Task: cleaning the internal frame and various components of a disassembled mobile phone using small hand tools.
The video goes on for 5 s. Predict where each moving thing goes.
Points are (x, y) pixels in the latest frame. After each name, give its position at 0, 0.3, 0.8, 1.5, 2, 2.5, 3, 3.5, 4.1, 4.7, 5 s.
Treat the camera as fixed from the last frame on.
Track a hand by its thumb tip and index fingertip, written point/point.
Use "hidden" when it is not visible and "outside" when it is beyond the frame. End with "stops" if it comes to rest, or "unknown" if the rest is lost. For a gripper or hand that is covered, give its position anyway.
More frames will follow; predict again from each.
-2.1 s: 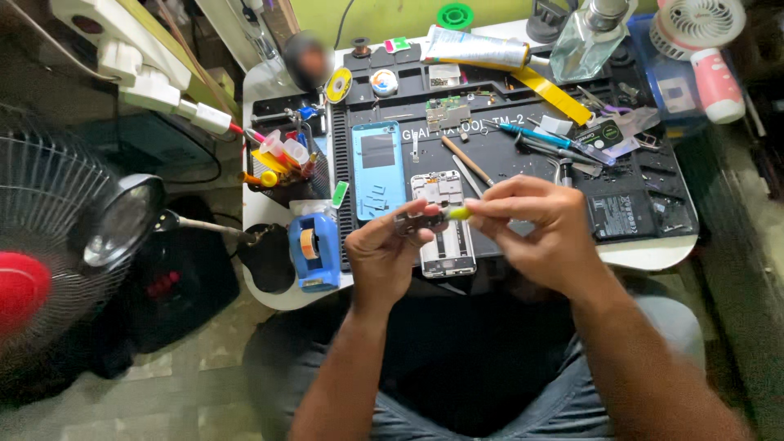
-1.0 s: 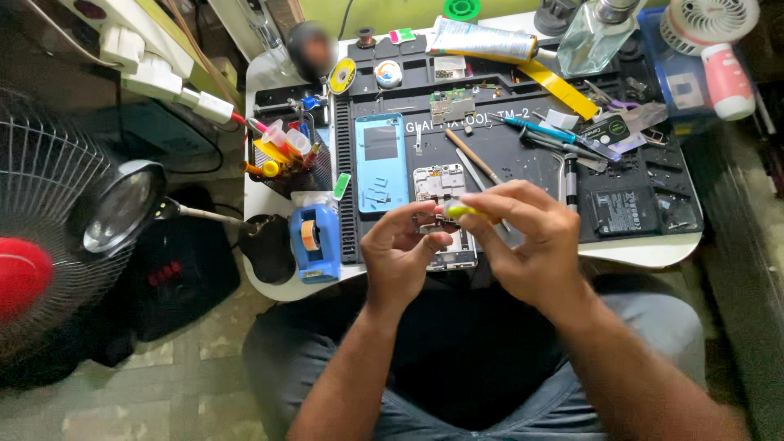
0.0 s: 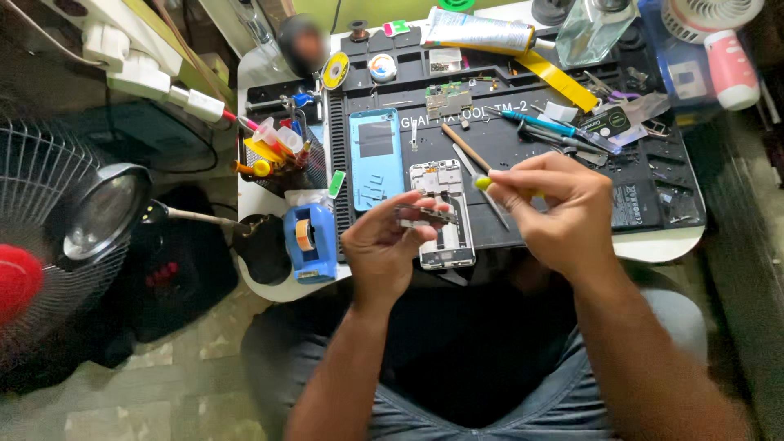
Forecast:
yellow-green toothbrush: (489, 184) (455, 213) (469, 196) (469, 201) (454, 231) (461, 235) (450, 218) (461, 208) (453, 213) (489, 184) (458, 206)
black oblong phone speaker module: (424, 214) (447, 225) (450, 226) (452, 236) (452, 240) (453, 238) (426, 216) (422, 209) (422, 212) (416, 206) (417, 215)
left hand: (436, 231)/(418, 190) (464, 246)/(450, 193) (460, 247)/(450, 195) (452, 251)/(451, 200) (458, 252)/(452, 197) (457, 250)/(452, 200) (443, 233)/(425, 190) (434, 227)/(412, 191) (443, 228)/(423, 194) (417, 218)/(394, 186) (421, 213)/(408, 209)
right hand: (491, 183)/(492, 176) (461, 210)/(457, 207) (474, 193)/(473, 191) (472, 195)/(472, 197) (458, 229)/(456, 228) (464, 232)/(462, 229) (454, 219)/(454, 214) (459, 208)/(466, 200) (454, 215)/(457, 209) (490, 181)/(493, 173) (455, 207)/(458, 197)

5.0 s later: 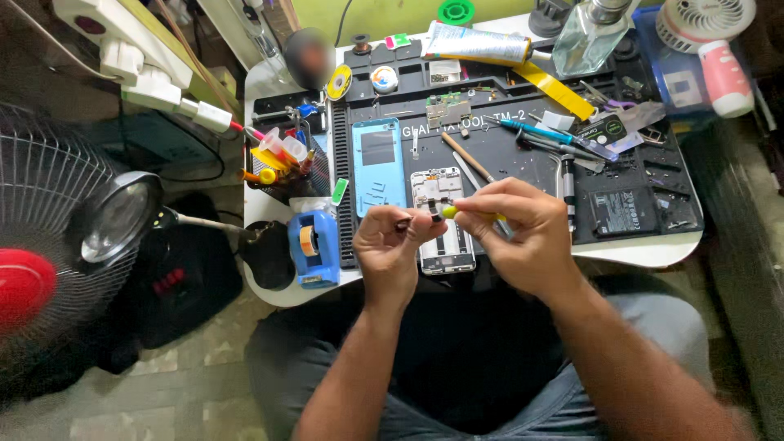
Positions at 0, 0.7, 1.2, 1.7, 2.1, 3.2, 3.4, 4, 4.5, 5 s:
yellow-green toothbrush: (456, 212) (447, 210) (448, 204) (443, 207) (447, 205) hidden hidden (433, 221) (435, 215) (438, 210)
black oblong phone speaker module: (416, 222) (430, 216) (431, 214) (431, 212) (434, 209) (448, 206) (447, 205) (446, 206) (447, 205) (436, 215)
left hand: (421, 219)/(408, 216) (413, 214)/(427, 193) (412, 211)/(426, 194) (416, 207)/(430, 190) stops
right hand: (453, 213)/(456, 204) (452, 210)/(447, 209) (457, 201)/(450, 200) (452, 205)/(446, 206) (448, 212)/(439, 207) (436, 220)/(426, 221) (441, 224)/(429, 222) (445, 218)/(433, 216) (443, 220)/(431, 219) (445, 210)/(438, 209)

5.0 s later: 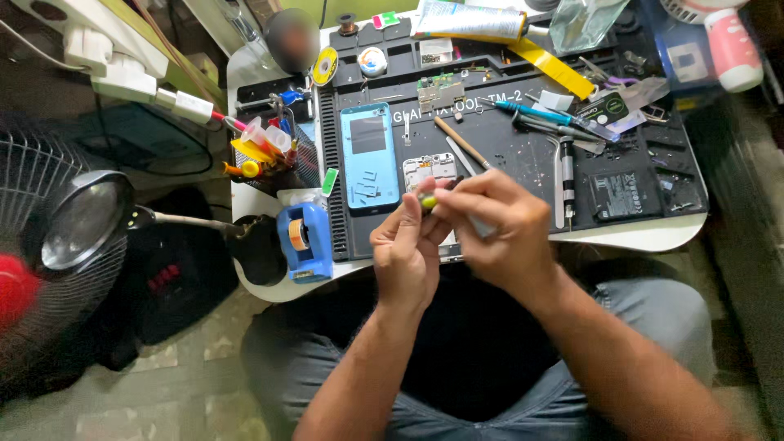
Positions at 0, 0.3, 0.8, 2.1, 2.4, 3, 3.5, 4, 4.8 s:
yellow-green toothbrush: (431, 201) (452, 180) (488, 206) (551, 142) (550, 148) (572, 132) (571, 130) (588, 124) (521, 187)
black oblong phone speaker module: (431, 205) (429, 198) (448, 205) (533, 149) stops
tiny phone camera module: (458, 116) (458, 116) (458, 116) (458, 116) (458, 116) (458, 116) (453, 132) (446, 150) (464, 205)
left hand: (409, 198)/(428, 180) (401, 200)/(420, 181) (440, 206)/(433, 192) (421, 178)/(422, 168) (426, 172)/(419, 184) (416, 154)/(415, 145) (467, 112)/(454, 112) (436, 155)/(436, 144) (457, 212)/(462, 196)
right hand: (439, 201)/(431, 199) (466, 177)/(457, 179) (450, 215)/(451, 200) (539, 157)/(548, 131) (538, 168)/(571, 127) (556, 151)/(589, 114) (555, 149)/(582, 114) (576, 143)/(595, 118) (525, 187)/(528, 176)

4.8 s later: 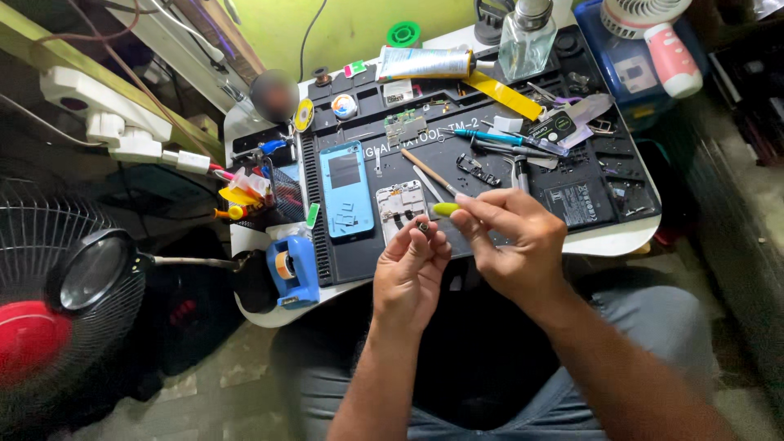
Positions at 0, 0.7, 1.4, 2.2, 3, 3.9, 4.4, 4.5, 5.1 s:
yellow-green toothbrush: (452, 209) (450, 211) (447, 220) (457, 223) (441, 221) (433, 235) (456, 229) (456, 232) (455, 235)
tiny phone camera module: (424, 227) (423, 229) (424, 228) (408, 219) (422, 223) (417, 223) (430, 235) stops
left hand: (418, 234)/(423, 218) (419, 237)/(420, 220) (418, 236)/(420, 225) (408, 229)/(409, 217) (429, 234)/(421, 215) (410, 230)/(402, 209) (430, 238)/(422, 221) (433, 242)/(424, 223) (423, 238)/(417, 218)
right hand: (456, 209)/(456, 199) (454, 215)/(450, 206) (447, 219)/(445, 210) (457, 215)/(457, 214) (446, 222)/(442, 214) (436, 233)/(428, 223) (438, 238)/(437, 222) (437, 240)/(438, 231) (432, 239)/(433, 233)

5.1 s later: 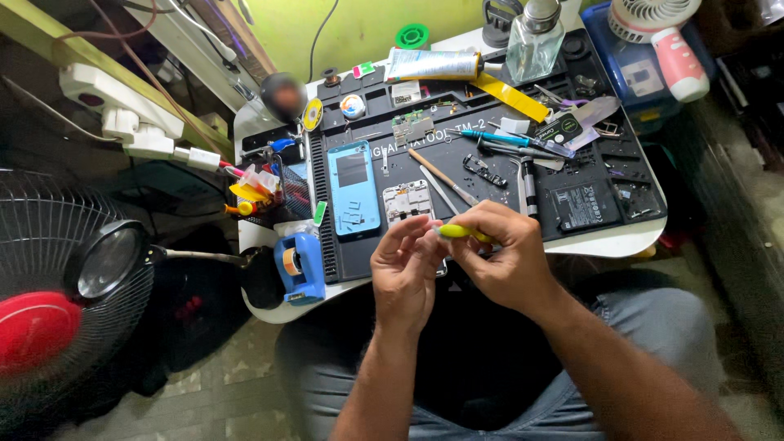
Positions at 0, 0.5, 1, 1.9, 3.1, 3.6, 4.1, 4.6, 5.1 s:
yellow-green toothbrush: (462, 232) (450, 229) (440, 233) (454, 228) stops
tiny phone camera module: (435, 229) (434, 229) (419, 225) (431, 232) (431, 234) (431, 236) (438, 232) (433, 229) (429, 226)
left hand: (430, 235)/(425, 215) (435, 239)/(427, 219) (409, 230)/(402, 215) (439, 241)/(421, 223) (440, 241)/(423, 221) (439, 236)/(428, 219) (445, 237)/(441, 232) (435, 238)/(430, 224) (433, 239)/(422, 218)
right hand: (440, 235)/(441, 229) (455, 225)/(442, 195) (441, 237)/(435, 221) (443, 230)/(444, 209) (449, 230)/(451, 203) (444, 234)/(444, 207) (453, 225)/(455, 202) (444, 231)/(443, 216) (448, 228)/(446, 217)

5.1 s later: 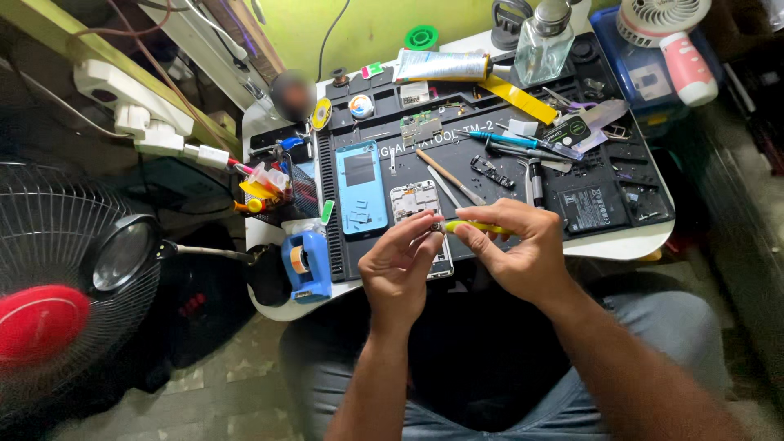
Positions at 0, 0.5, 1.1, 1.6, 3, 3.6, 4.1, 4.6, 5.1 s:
right hand: (458, 226)/(456, 216) (460, 221)/(461, 210) (451, 232)/(449, 217) (449, 235)/(449, 218) (454, 227)/(455, 206) (468, 215)/(470, 197) stops

